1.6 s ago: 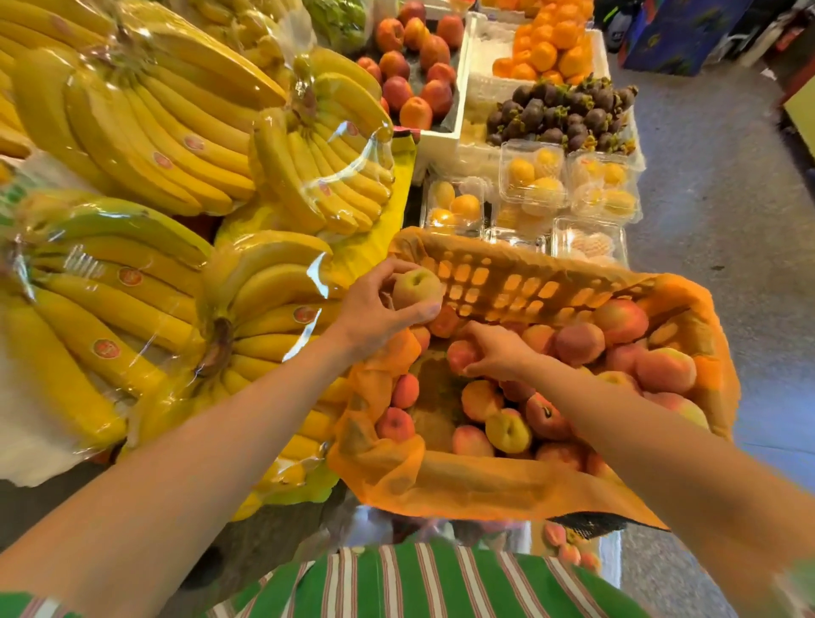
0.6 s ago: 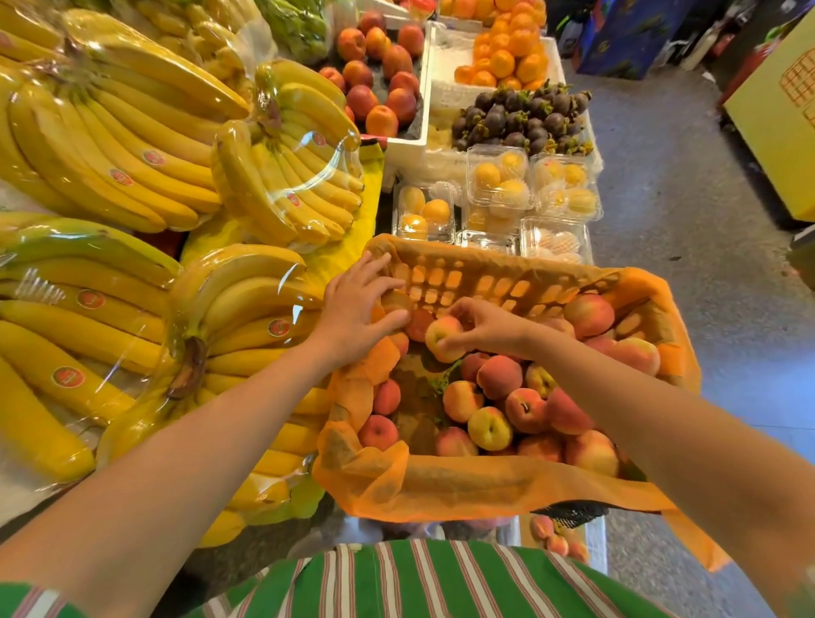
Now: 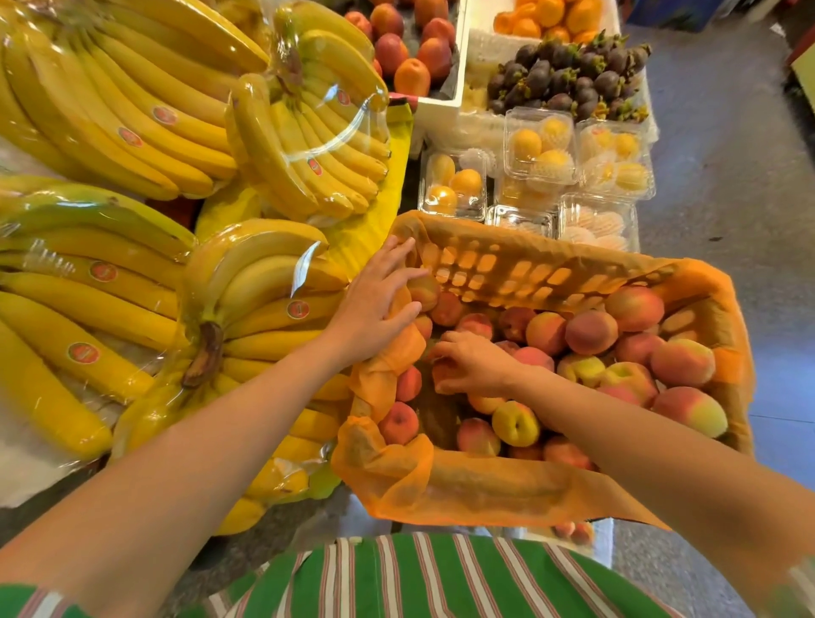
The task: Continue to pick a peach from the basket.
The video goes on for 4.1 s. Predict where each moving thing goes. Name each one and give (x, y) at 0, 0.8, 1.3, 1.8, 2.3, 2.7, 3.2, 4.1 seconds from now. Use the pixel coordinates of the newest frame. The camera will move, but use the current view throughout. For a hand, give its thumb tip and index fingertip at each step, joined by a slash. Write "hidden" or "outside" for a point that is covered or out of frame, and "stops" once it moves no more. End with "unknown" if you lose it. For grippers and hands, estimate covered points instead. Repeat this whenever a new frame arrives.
small yellow-pink peach: (446, 375) (442, 390) (439, 400) stops
red peach: (399, 422) (403, 420) (458, 357) (493, 343) (420, 304) (401, 284) (405, 291) (476, 321)
pink-red peach: (407, 384) (407, 384) (407, 384) (407, 384) (407, 384) (412, 382) (413, 385) (519, 333)
left hand: (422, 301)/(428, 270) (418, 299)/(429, 275) (461, 368)/(453, 321) (507, 343)/(481, 304) (445, 321)/(422, 263) (422, 304)/(406, 253) (427, 311)/(409, 256) (485, 341)/(475, 281)
right hand: (434, 383)/(429, 357) (390, 430)/(423, 421) (462, 371)/(447, 334) (508, 369)/(500, 307) (445, 369)/(438, 347) (399, 393)/(409, 367) (403, 400)/(407, 366) (527, 327)/(502, 331)

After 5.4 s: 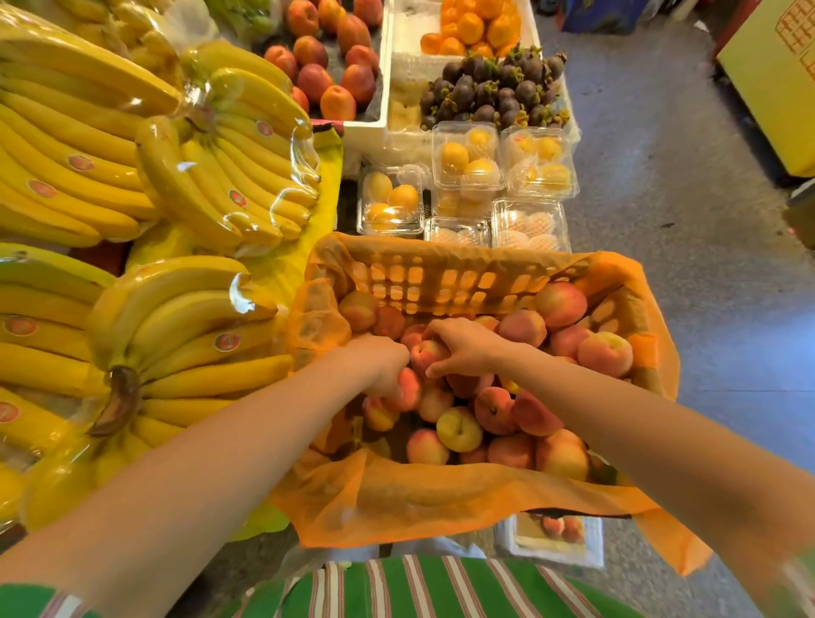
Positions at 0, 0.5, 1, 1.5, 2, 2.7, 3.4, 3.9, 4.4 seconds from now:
red peach: (405, 389) (387, 381) (371, 440) (381, 449) stops
pink-red peach: (429, 357) (408, 364) (388, 372) stops
yellow-orange peach: (388, 322) (388, 322) (388, 322) (388, 322) (389, 328) (394, 334) (348, 393) stops
red and yellow peach: (358, 311) (358, 311) (358, 311) (358, 311) (358, 311) (358, 311) (358, 311) (362, 309) (389, 333)
left hand: (401, 391)/(388, 379) (349, 323)/(357, 306) (346, 324)/(357, 311) (341, 311)/(348, 275) (337, 306)/(348, 277) (335, 308)/(349, 281) (335, 307)/(349, 282) (334, 304)/(350, 280) (389, 354)/(388, 293)
right hand: (423, 371)/(426, 335) (385, 398)/(381, 361) (376, 458)/(359, 430) (384, 336)/(398, 305) (376, 337)/(402, 317) (401, 312)/(379, 346) (368, 333)/(379, 319) (347, 317)/(376, 303) (400, 298)/(376, 337)

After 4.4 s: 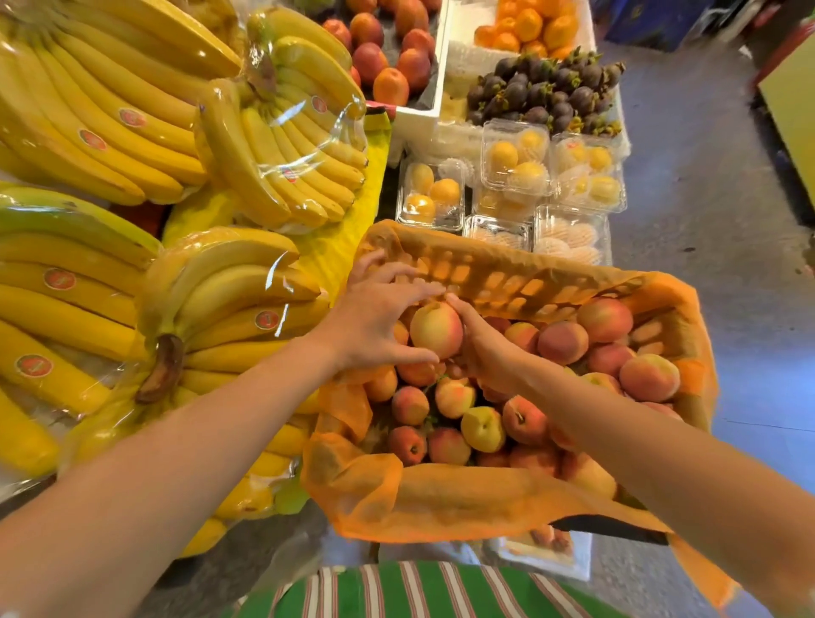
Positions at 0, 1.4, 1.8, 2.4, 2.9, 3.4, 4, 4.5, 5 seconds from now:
red and yellow peach: (436, 330) (374, 428) stops
pale yellow blushed peach: hidden (420, 321) (398, 329) (462, 338) (455, 312) (408, 289) (418, 276) (411, 292) (407, 290)
yellow and red peach: hidden hidden hidden hidden (465, 346) (451, 329) (472, 322) (460, 334) (450, 344)
left hand: (439, 352)/(439, 289) (376, 313)/(393, 284) (372, 310)/(389, 280) (474, 369)/(480, 304) (461, 290)/(467, 288) (426, 313)/(418, 263) (445, 293)/(419, 250) (427, 315)/(421, 262) (420, 315)/(417, 263)
right hand: (448, 295)/(416, 332) (396, 362)/(400, 352) (388, 354)/(390, 315) (467, 304)/(444, 334) (490, 309)/(472, 330) (445, 337)/(436, 310) (478, 303)/(457, 318) (445, 338)/(465, 304) (446, 339)/(452, 326)

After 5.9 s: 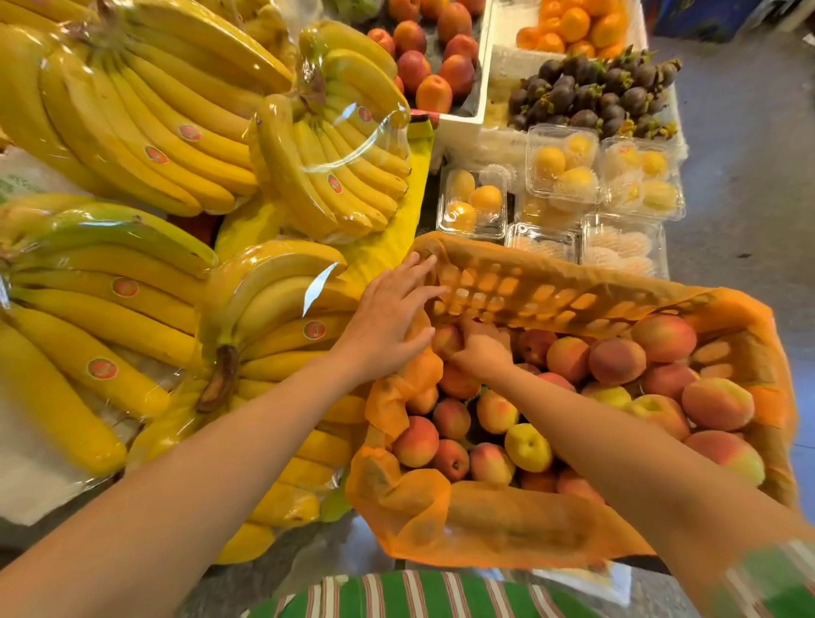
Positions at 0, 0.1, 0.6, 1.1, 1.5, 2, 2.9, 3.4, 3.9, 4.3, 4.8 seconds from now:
pale yellow blushed peach: (446, 340) (445, 341) (459, 328) stops
dusky pink peach: (616, 361) (616, 361) (610, 361) (605, 361) (480, 344) (436, 339) hidden hidden hidden hidden hidden
large pink and yellow peach: (663, 338) (663, 338) (663, 338) (663, 338) (663, 338) (663, 338) (663, 338) (668, 342) (646, 345) (644, 359) (491, 298)
large pink-orange peach: (717, 404) (717, 404) (717, 404) (717, 404) (717, 404) (717, 404) (716, 404) (723, 402) (735, 405) (737, 403) (523, 366)
left hand: (435, 327)/(445, 289) (433, 327)/(445, 290) (503, 307)/(524, 258) (475, 299)/(490, 248) (456, 292)/(475, 255) (445, 293)/(463, 260) (629, 382)/(652, 350) (636, 351)/(699, 325) (625, 366)/(654, 320) (653, 393)/(656, 338) (515, 306)/(490, 284)
right hand: (437, 346)/(453, 326) (437, 346)/(447, 324) (559, 374)/(560, 345) (604, 374)/(600, 336) (464, 361)/(482, 322) (427, 357)/(435, 321) (705, 425)/(712, 382) (713, 407)/(721, 374) (734, 410)/(744, 377) (740, 408)/(746, 375) (523, 366)/(526, 338)

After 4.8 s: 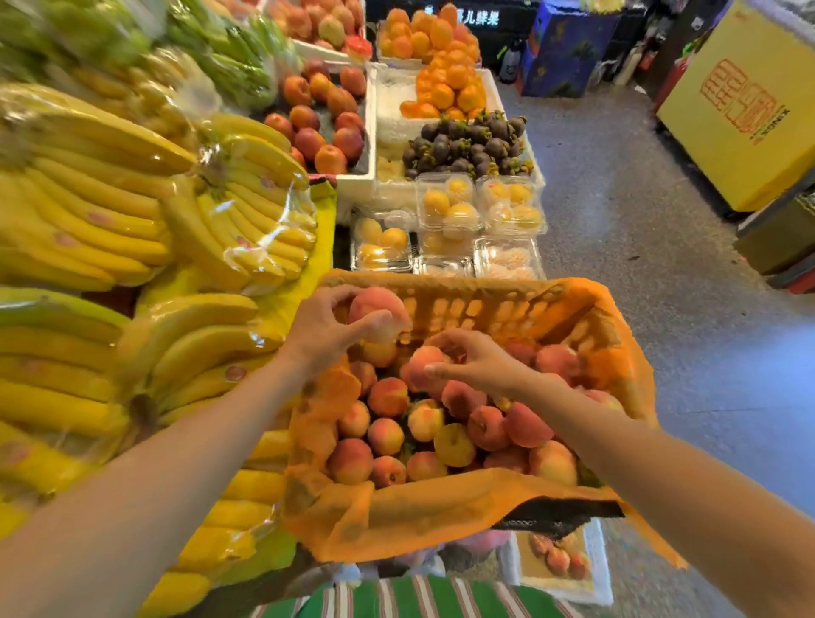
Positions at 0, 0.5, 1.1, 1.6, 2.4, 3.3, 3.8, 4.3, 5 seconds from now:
large pink and yellow peach: (378, 312) (353, 343) (380, 350) (386, 358) (386, 358) hidden hidden hidden hidden
large pink-orange peach: (427, 368) (400, 409) stops
red and green peach: (602, 403) (602, 403) (602, 403) (602, 403) (586, 409) (422, 455) (405, 450) stops
deep pink peach: (528, 423) hidden hidden hidden (527, 416) (387, 353) (400, 371) (427, 358) (431, 345)
left hand: (392, 312)/(379, 302) (358, 350)/(353, 319) (350, 326)/(357, 302) (344, 333)/(349, 305) (535, 446)/(525, 390) (398, 357)/(395, 333) (411, 390)/(409, 350) (434, 375)/(426, 338) (437, 351)/(425, 320)
right hand: (423, 367)/(426, 345) (392, 406)/(394, 391) (382, 349)/(383, 343) (385, 378)/(392, 337) (584, 434)/(560, 387) (429, 459)/(410, 427) (434, 396)/(417, 388) (466, 390)/(454, 357) (469, 370)/(468, 338)

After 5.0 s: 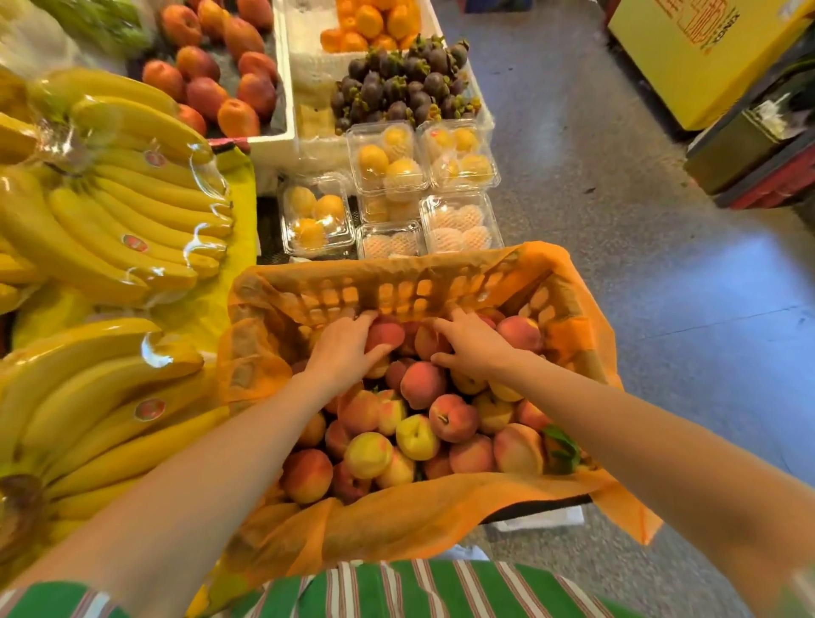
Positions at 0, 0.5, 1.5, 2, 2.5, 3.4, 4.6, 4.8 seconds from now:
orange-red peach: (433, 340) (413, 342) (375, 366) (374, 381) (317, 442) hidden hidden hidden
dark pink peach: (423, 384) (423, 384) (423, 384) (423, 384) (423, 384) (426, 385) (398, 372) (384, 382)
yellow peach with pink blush: (510, 372) (510, 372) (510, 372) (510, 372) (510, 372) (510, 379) (452, 360) (442, 372)
left hand: (392, 342)/(376, 306) (364, 358)/(363, 337) (388, 382)/(372, 340) (384, 405)/(373, 357) (289, 394)/(288, 360) (438, 416)/(443, 376) (414, 373)/(419, 358) (400, 378)/(408, 365)
right hand: (429, 356)/(426, 320) (403, 352)/(419, 320) (389, 368)/(384, 338) (369, 380)/(367, 363) (303, 459)/(312, 417) (503, 394)/(492, 362) (457, 358)/(440, 352) (433, 365)/(419, 354)

